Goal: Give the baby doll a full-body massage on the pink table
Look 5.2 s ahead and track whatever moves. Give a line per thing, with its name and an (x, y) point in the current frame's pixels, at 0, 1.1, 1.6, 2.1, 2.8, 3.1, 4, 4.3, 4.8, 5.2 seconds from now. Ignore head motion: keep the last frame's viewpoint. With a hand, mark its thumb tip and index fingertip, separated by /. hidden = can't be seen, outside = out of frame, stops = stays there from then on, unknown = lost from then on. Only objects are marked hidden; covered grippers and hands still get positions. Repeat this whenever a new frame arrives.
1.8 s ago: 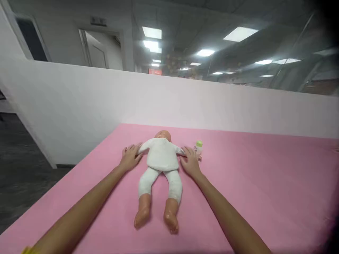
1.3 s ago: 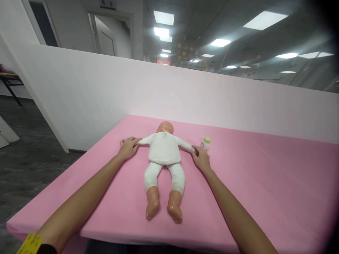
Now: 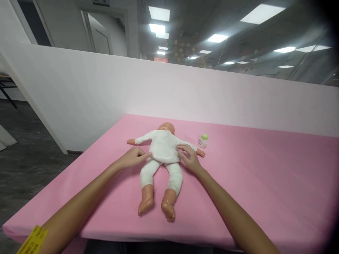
left hand: (152, 155)/(138, 163) (163, 141)/(164, 141) (167, 152)/(168, 142) (165, 143)/(163, 151) (162, 154)/(166, 142) (163, 154)/(164, 145) (162, 151)/(162, 147) (163, 151)/(165, 142) (163, 151)/(164, 143) (162, 149)/(163, 147)
right hand: (179, 152)/(176, 148) (174, 154)/(170, 150) (173, 156)/(169, 152) (171, 154)/(168, 152) (166, 151)/(164, 145) (166, 152)/(166, 144) (166, 150)/(166, 145) (166, 152)/(167, 142) (166, 151)/(168, 144) (167, 150)/(167, 148)

